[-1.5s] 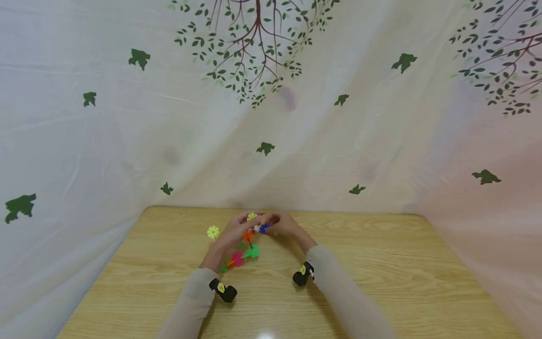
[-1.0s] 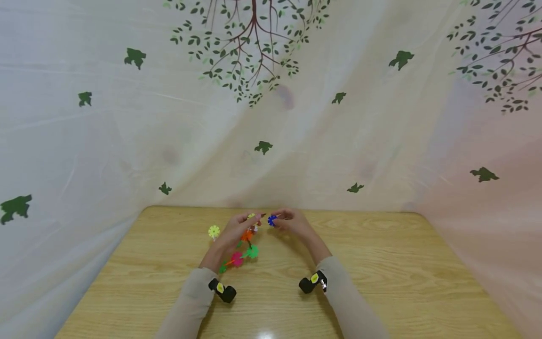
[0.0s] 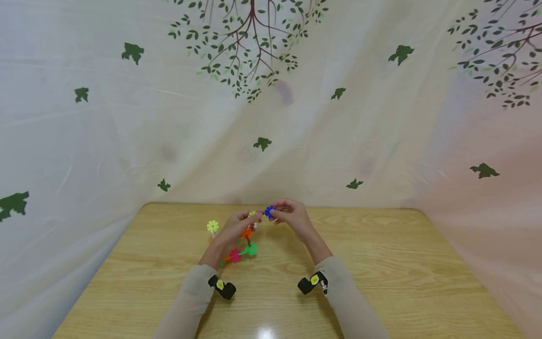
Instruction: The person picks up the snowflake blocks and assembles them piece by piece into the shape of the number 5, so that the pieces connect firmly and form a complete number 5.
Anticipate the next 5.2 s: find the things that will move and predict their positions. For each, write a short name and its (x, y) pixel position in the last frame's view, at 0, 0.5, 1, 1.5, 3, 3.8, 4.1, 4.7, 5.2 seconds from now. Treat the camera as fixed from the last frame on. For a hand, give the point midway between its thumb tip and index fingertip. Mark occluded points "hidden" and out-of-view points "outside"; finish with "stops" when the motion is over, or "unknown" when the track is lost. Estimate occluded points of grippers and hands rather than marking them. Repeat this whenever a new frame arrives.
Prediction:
multicolored snowflake block chain: (246, 233) (246, 232) (246, 231) (247, 231) (234, 231) (233, 232) (238, 235) (239, 239) (238, 241)
blue snowflake block: (270, 213) (270, 214) (269, 215) (269, 216) (252, 208) (250, 204) (248, 204) (247, 207) (248, 209)
white snowflake block: (254, 226) (254, 226) (254, 226) (254, 226) (251, 225) (258, 228) (261, 228) (266, 219) (263, 212)
left hand: (263, 216) (264, 214) (264, 212) (265, 213) (250, 204) (248, 203) (248, 204) (250, 206) (251, 208)
right hand: (271, 209) (272, 210) (272, 212) (271, 212) (253, 224) (259, 227) (261, 227) (267, 218) (265, 211)

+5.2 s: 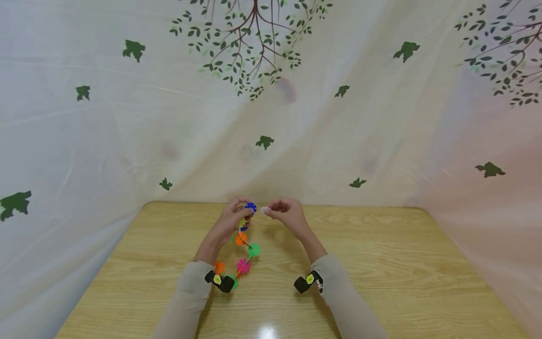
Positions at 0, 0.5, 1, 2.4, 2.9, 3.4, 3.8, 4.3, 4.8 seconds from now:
multicolored snowflake block chain: (240, 240) (242, 240) (242, 240) (243, 241) (231, 240) stops
blue snowflake block: (251, 208) (252, 209) (253, 208) (252, 207) (242, 207) stops
white snowflake block: (265, 211) (262, 210) (261, 209) (261, 210) (251, 210) stops
blue snowflake block: (244, 227) (244, 227) (244, 227) (244, 227) (244, 227) (244, 227) (242, 225) (243, 226) (255, 228)
right hand: (267, 210) (265, 209) (265, 210) (264, 211) (259, 220) (248, 225) (244, 225) (244, 227) (257, 228)

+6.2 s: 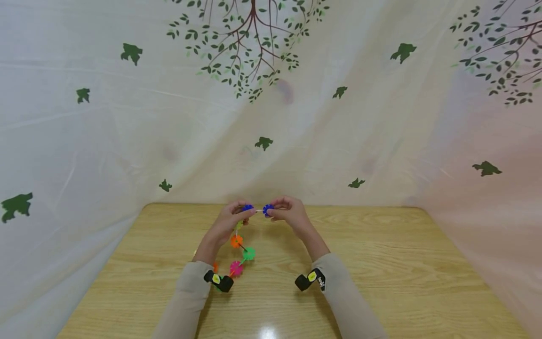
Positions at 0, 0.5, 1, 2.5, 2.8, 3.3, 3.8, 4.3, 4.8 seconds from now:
multicolored snowflake block chain: (237, 242) (238, 243) (238, 242) (236, 241) (235, 244) (231, 246) (221, 243) stops
blue snowflake block: (248, 209) (248, 209) (249, 209) (249, 208) (247, 210) (242, 210) (230, 207) stops
blue snowflake block: (268, 211) (265, 212) (265, 212) (265, 212) (263, 214) (259, 215) (248, 209) stops
left hand: (255, 210) (255, 210) (257, 209) (259, 210) (259, 211) (255, 211) (244, 207) stops
right hand: (270, 209) (267, 209) (269, 208) (268, 209) (267, 211) (264, 212) (253, 228) (242, 237) (237, 238)

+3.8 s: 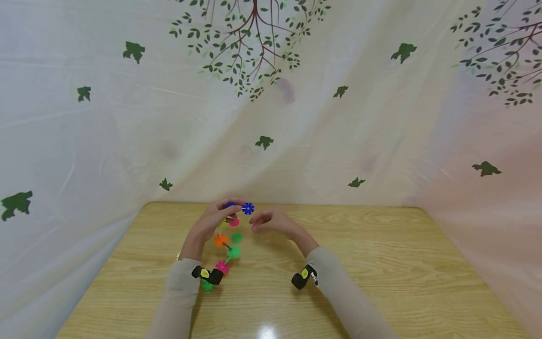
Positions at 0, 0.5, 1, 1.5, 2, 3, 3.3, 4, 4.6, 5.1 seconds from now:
multicolored snowflake block chain: (222, 241) (220, 241) (222, 241) (226, 243) (236, 245) (244, 247) (245, 247) (246, 251) stops
blue snowflake block: (230, 205) (228, 205) (228, 205) (230, 206) (241, 215) (245, 216) (246, 217) (241, 214) (242, 215) (244, 222)
green snowflake block: (237, 238) (237, 238) (237, 238) (249, 236) (262, 232) (268, 208) (267, 208) (264, 211) stops
left hand: (244, 205) (241, 204) (242, 204) (244, 203) (250, 204) (254, 204) (255, 204) (256, 208) stops
right hand: (253, 226) (242, 235) (237, 237) (249, 236) (262, 231) (269, 210) (269, 209) (265, 212) stops

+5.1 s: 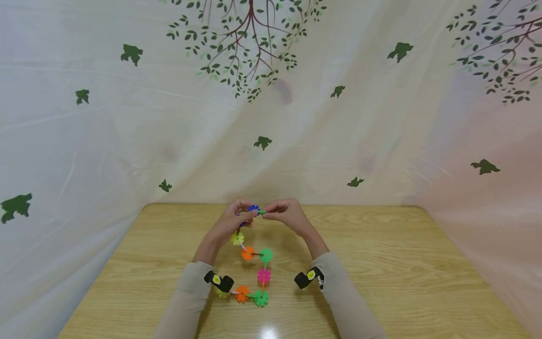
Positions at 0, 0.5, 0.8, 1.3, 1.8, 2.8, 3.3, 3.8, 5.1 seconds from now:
multicolored snowflake block chain: (248, 253) (240, 252) (234, 250) (230, 250) (229, 250) (232, 251) (237, 254) (241, 255) (248, 255)
blue snowflake block: (243, 222) (234, 222) (228, 221) (225, 221) (224, 220) (227, 220) (232, 223) (237, 223) (243, 223)
blue snowflake block: (254, 210) (246, 208) (240, 207) (235, 206) (235, 205) (237, 206) (243, 208) (247, 208) (252, 208)
green snowflake block: (262, 213) (256, 213) (249, 212) (245, 209) (244, 209) (248, 209) (253, 212) (257, 211) (261, 211)
pink snowflake block: (234, 223) (234, 223) (234, 223) (234, 223) (233, 222) (247, 228) (260, 234) (271, 227) (271, 214)
left hand: (256, 209) (250, 208) (244, 206) (240, 205) (239, 204) (242, 205) (248, 208) (252, 208) (257, 207)
right hand: (264, 214) (260, 215) (256, 219) (242, 223) (237, 223) (247, 229) (260, 233) (271, 225) (272, 212)

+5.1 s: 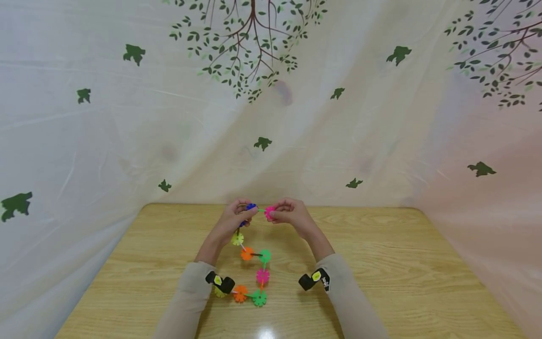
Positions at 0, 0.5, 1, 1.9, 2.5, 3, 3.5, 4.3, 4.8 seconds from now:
multicolored snowflake block chain: (247, 254) (248, 255) (249, 257) (254, 255) (254, 255) (253, 256) (255, 257) (257, 259) (260, 258)
blue snowflake block: (252, 208) (252, 208) (253, 210) (251, 208) (252, 209) (252, 210) (254, 210) (257, 212) (264, 215)
left hand: (256, 207) (259, 210) (261, 211) (263, 210) (263, 211) (263, 213) (263, 215) (267, 214) (251, 219)

